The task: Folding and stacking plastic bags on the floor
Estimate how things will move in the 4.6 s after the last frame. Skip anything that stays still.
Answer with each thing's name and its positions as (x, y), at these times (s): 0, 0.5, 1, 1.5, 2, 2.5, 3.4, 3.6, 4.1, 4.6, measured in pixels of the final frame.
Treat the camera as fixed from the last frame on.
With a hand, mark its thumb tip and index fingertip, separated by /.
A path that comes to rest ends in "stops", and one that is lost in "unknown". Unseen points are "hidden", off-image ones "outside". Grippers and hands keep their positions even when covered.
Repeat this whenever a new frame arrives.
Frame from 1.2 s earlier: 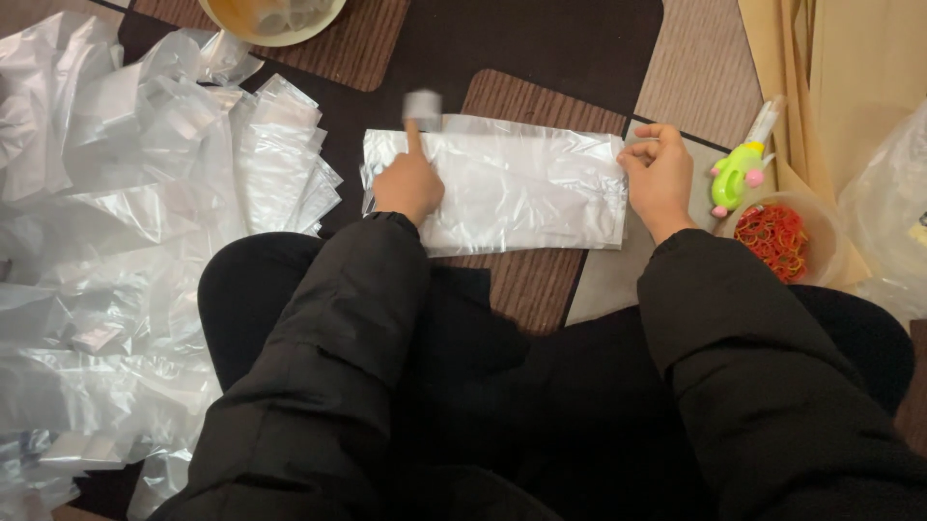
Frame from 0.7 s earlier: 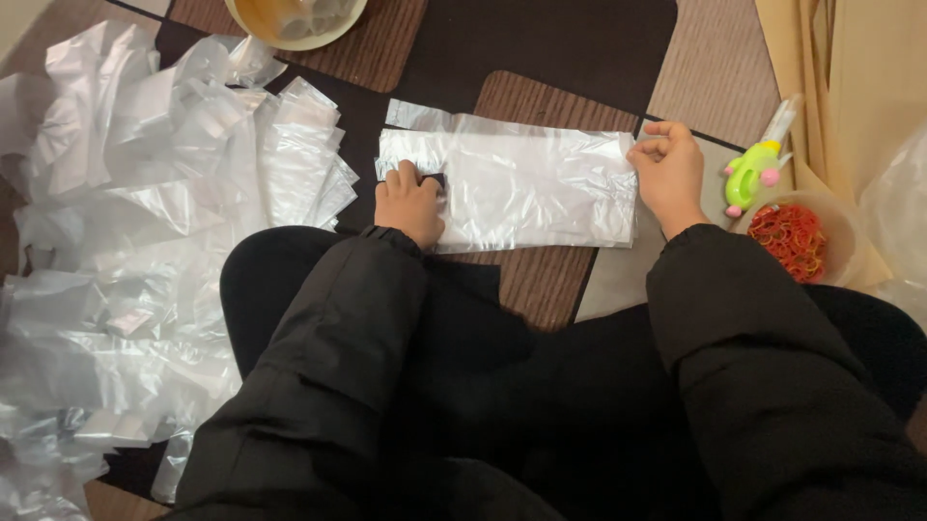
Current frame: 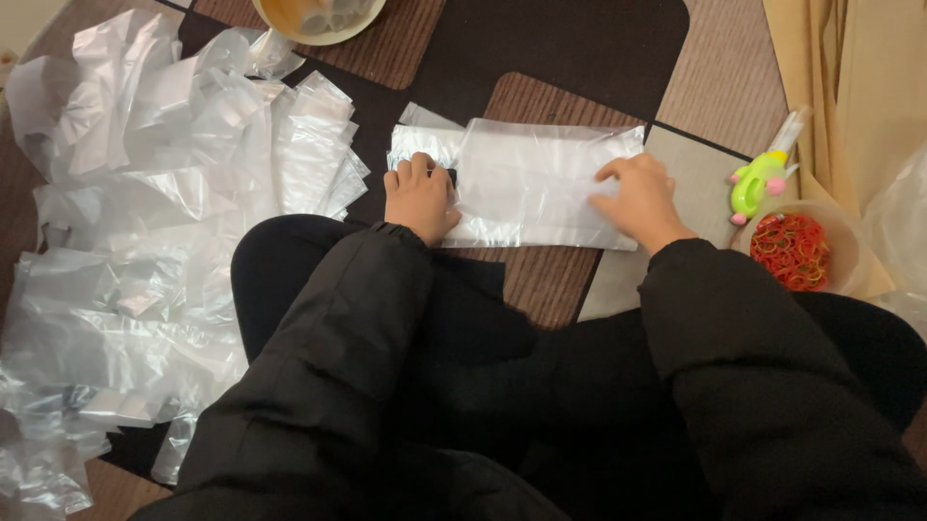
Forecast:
left hand: (454, 216)/(440, 194) (449, 255)/(436, 214) (438, 242)/(437, 213) (440, 219)/(443, 213) (436, 181)/(430, 149) (435, 153)/(452, 131) (456, 196)/(451, 196) (457, 195)/(453, 194) (460, 196)/(453, 193) (285, 150)/(256, 154)
right hand: (595, 199)/(600, 181) (571, 254)/(587, 225) (571, 249)/(571, 215) (560, 253)/(550, 209) (557, 255)/(551, 207) (561, 250)/(554, 208) (647, 181)/(659, 171) (639, 204)/(638, 195) (635, 205)/(635, 198) (686, 157)/(697, 144)

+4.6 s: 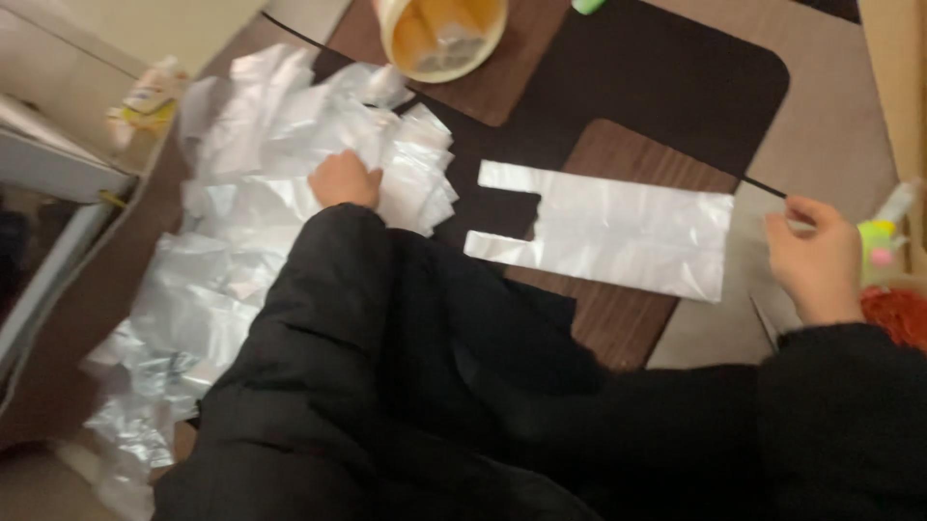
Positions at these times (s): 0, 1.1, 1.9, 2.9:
translucent white plastic bag with handles: hidden (475, 91) (625, 228) (601, 229)
left hand: (381, 170)/(356, 171) (465, 139)/(472, 127) (607, 234)/(583, 198) (526, 198)/(530, 198)
right hand: (775, 217)/(788, 205) (695, 209)/(687, 197) (690, 223)/(722, 222) (718, 251)/(721, 201)

